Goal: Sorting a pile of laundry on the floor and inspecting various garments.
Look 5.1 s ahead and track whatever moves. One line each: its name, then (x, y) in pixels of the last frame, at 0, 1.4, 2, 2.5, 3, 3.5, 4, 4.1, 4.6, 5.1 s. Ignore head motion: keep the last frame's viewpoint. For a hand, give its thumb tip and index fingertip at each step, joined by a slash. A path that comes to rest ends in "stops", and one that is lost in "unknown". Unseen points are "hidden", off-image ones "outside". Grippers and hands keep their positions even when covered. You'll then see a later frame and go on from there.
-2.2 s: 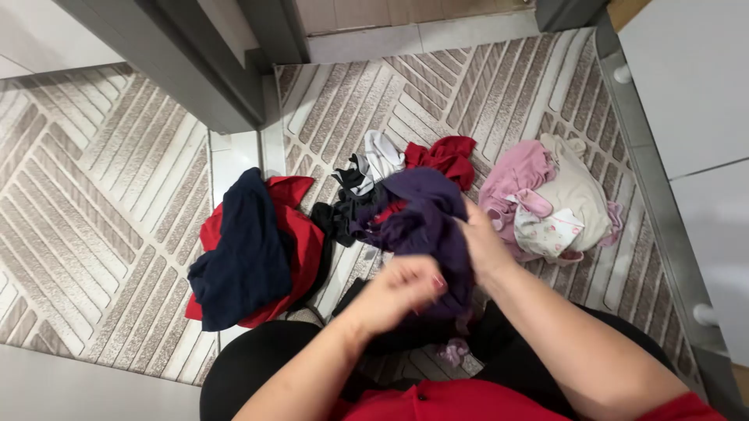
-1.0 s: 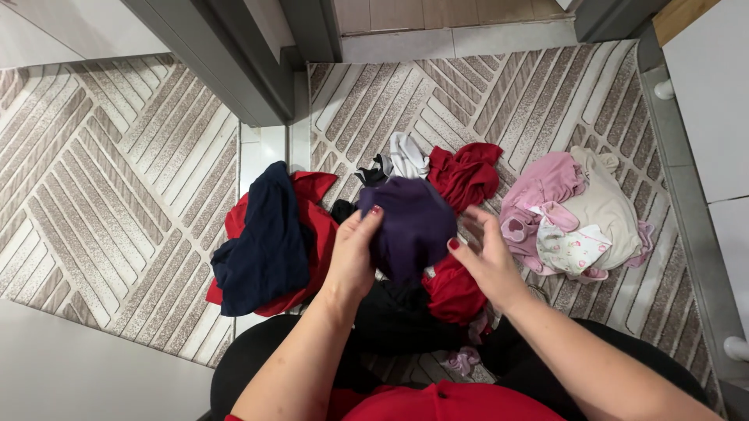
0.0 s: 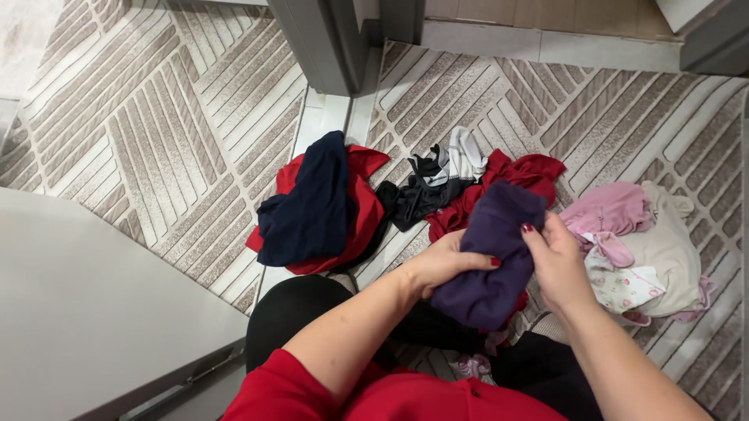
purple garment: (494, 251) (359, 110) stops
black leggings: (439, 327) (439, 327) (433, 251) (435, 242) (452, 217) (601, 258) (610, 290) (589, 239) (680, 94) (732, 116)
large bright red garment: (515, 311) (515, 311) (515, 311) (505, 244) (497, 194) (545, 181) (468, 202) (449, 186) (520, 162) (520, 162)
left hand: (493, 264)/(502, 244) (378, 217)/(375, 216) (449, 321)/(470, 303) (433, 304)/(448, 296) (427, 215)/(424, 206) (472, 195)/(463, 182) (464, 203)/(458, 190) (463, 195)/(459, 179) (480, 190)/(478, 173) (475, 187)/(487, 180)
right hand: (525, 228)/(516, 210) (498, 270)/(499, 251) (524, 259)/(527, 242) (533, 259)/(536, 242) (539, 254)/(543, 237) (535, 231)/(548, 210) (523, 226)/(525, 199) (521, 222)/(527, 193) (544, 227)/(569, 198) (493, 265)/(505, 217)

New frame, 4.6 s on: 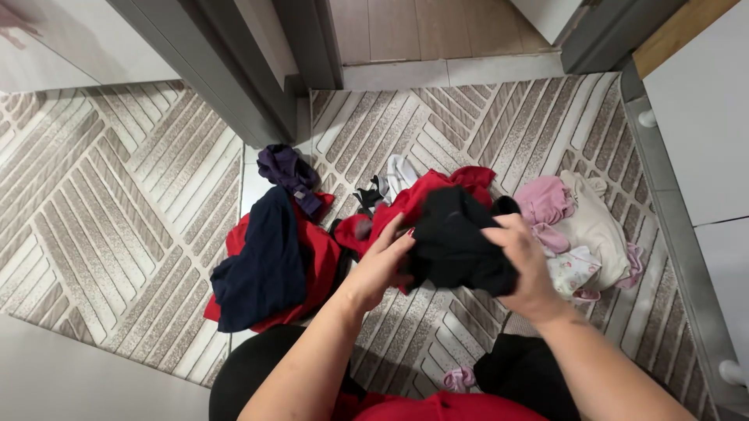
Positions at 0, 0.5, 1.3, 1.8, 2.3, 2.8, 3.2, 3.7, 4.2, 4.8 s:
black leggings: (459, 243) (443, 266) (435, 263) (453, 265) (507, 265) (479, 321) (424, 312) (370, 290) (410, 302) (419, 288)
left hand: (412, 233)/(409, 213) (406, 233)/(416, 222) (378, 235)/(404, 235) (343, 228)/(351, 214) (391, 276)/(397, 258) (441, 289)/(408, 206) (404, 241)/(376, 208) (274, 205)/(248, 204) (282, 211)/(252, 203) (295, 205)/(300, 187)
right hand: (474, 259)/(486, 231) (439, 305)/(435, 261) (437, 298)/(437, 256) (523, 227)/(513, 206) (543, 207)/(514, 195) (504, 273)/(478, 256) (443, 291)/(430, 295) (501, 233)/(502, 215) (574, 200)/(607, 161) (556, 196)/(556, 186)

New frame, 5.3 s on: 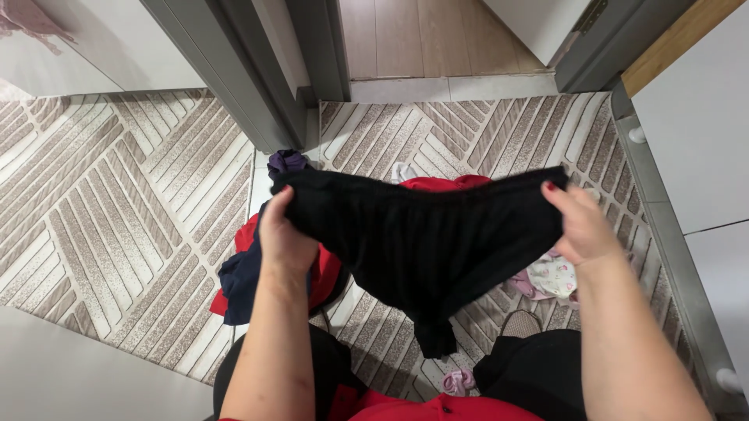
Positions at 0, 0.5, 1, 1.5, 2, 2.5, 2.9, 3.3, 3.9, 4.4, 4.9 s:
black leggings: (427, 240) (422, 234) (485, 260) (414, 200) (466, 227) (363, 216) (272, 264) (334, 266) (352, 277) (358, 286) (365, 288)
left hand: (290, 191)/(308, 181) (403, 223)/(399, 210) (434, 320)/(457, 275) (293, 201)/(299, 197) (448, 290)/(425, 216) (326, 201)/(329, 203) (278, 277)/(258, 267) (340, 278)/(328, 263) (370, 262)/(346, 230) (341, 275)/(323, 258) (361, 271)/(332, 271)
right hand: (550, 189)/(536, 187) (409, 289)/(405, 238) (422, 255)/(433, 226) (528, 189)/(505, 186) (508, 194)/(464, 192) (481, 225)/(485, 205) (472, 222)/(466, 210) (461, 232)/(458, 222) (445, 296)/(439, 275) (439, 289)/(430, 267) (444, 293)/(437, 271)

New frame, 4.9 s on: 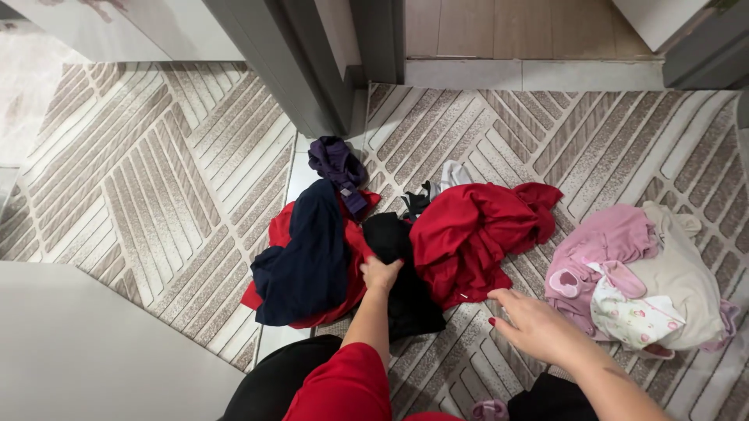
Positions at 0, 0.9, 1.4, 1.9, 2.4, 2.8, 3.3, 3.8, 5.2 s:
black leggings: (404, 278) (404, 276) (348, 251) (296, 280) (283, 262) stops
large bright red garment: (470, 240) (470, 240) (470, 240) (470, 240) (470, 240) (464, 240) (456, 286) (458, 310) (458, 310)
gray and white sports top: (440, 184) (440, 184) (440, 184) (440, 184) (440, 184) (440, 184) (440, 184) (435, 198) (484, 288)
left hand: (401, 262)/(371, 257) (398, 247)/(386, 251) (325, 232)/(317, 216) (276, 261)/(260, 243) (361, 232)/(362, 223) (438, 237)/(426, 199) (452, 353)/(457, 352) (446, 246)/(448, 228) (446, 243)/(452, 209)
right hand: (495, 320)/(489, 291) (483, 291)/(481, 249) (480, 289)/(485, 245) (489, 293)/(494, 250) (486, 293)/(489, 255) (493, 293)/(496, 259) (495, 296)/(497, 260) (503, 303)/(505, 268) (522, 291)/(526, 216)

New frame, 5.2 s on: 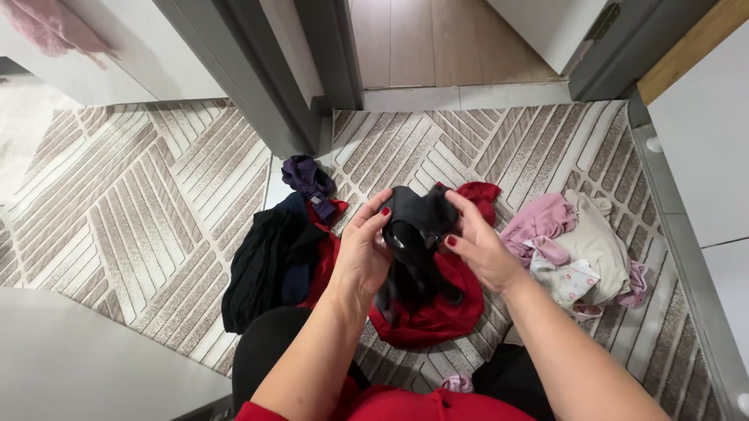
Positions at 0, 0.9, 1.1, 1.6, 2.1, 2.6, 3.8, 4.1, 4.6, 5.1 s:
gray and white sports top: (415, 237) (446, 229) (455, 225) (435, 212) (426, 209) (420, 241) (431, 260) (436, 250) (437, 248) (440, 245)
left hand: (388, 213)/(391, 189) (421, 243)/(429, 215) (375, 226)/(381, 201) (326, 185)/(323, 168) (317, 184)/(332, 187) (468, 316)/(474, 317) (416, 260)/(425, 254) (412, 246)/(425, 242) (408, 238)/(429, 240) (426, 245)/(431, 244)
right hand: (446, 242)/(446, 192) (515, 199)/(501, 193) (575, 189)/(563, 181) (584, 181)/(566, 171) (553, 185)/(579, 150) (455, 226)/(430, 248) (468, 254)/(465, 257) (491, 226)/(478, 222) (491, 215)/(475, 220) (485, 209)/(468, 214)

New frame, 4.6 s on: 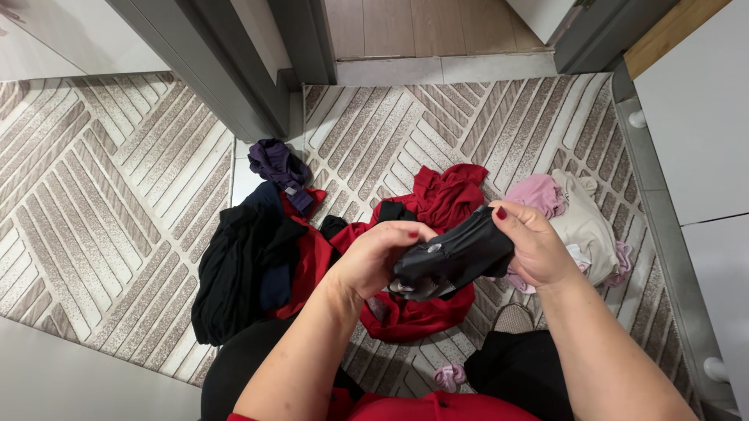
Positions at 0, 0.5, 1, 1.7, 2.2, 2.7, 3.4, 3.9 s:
gray and white sports top: (452, 257) (455, 253) (453, 252) (439, 238) (408, 225) (393, 237) (428, 240) (427, 217)
left hand: (417, 246)/(439, 247) (436, 251)/(440, 249) (432, 246)/(426, 241) (403, 228)/(404, 201) (370, 202)/(356, 189) (288, 178)/(275, 177) (318, 183)/(307, 178) (321, 188)/(317, 185)
right hand: (499, 212)/(481, 217) (493, 206)/(475, 211) (484, 207)/(466, 212) (479, 223)/(474, 201) (398, 287)/(398, 247) (475, 219)/(450, 214) (518, 197)/(493, 198) (550, 184)/(526, 183)

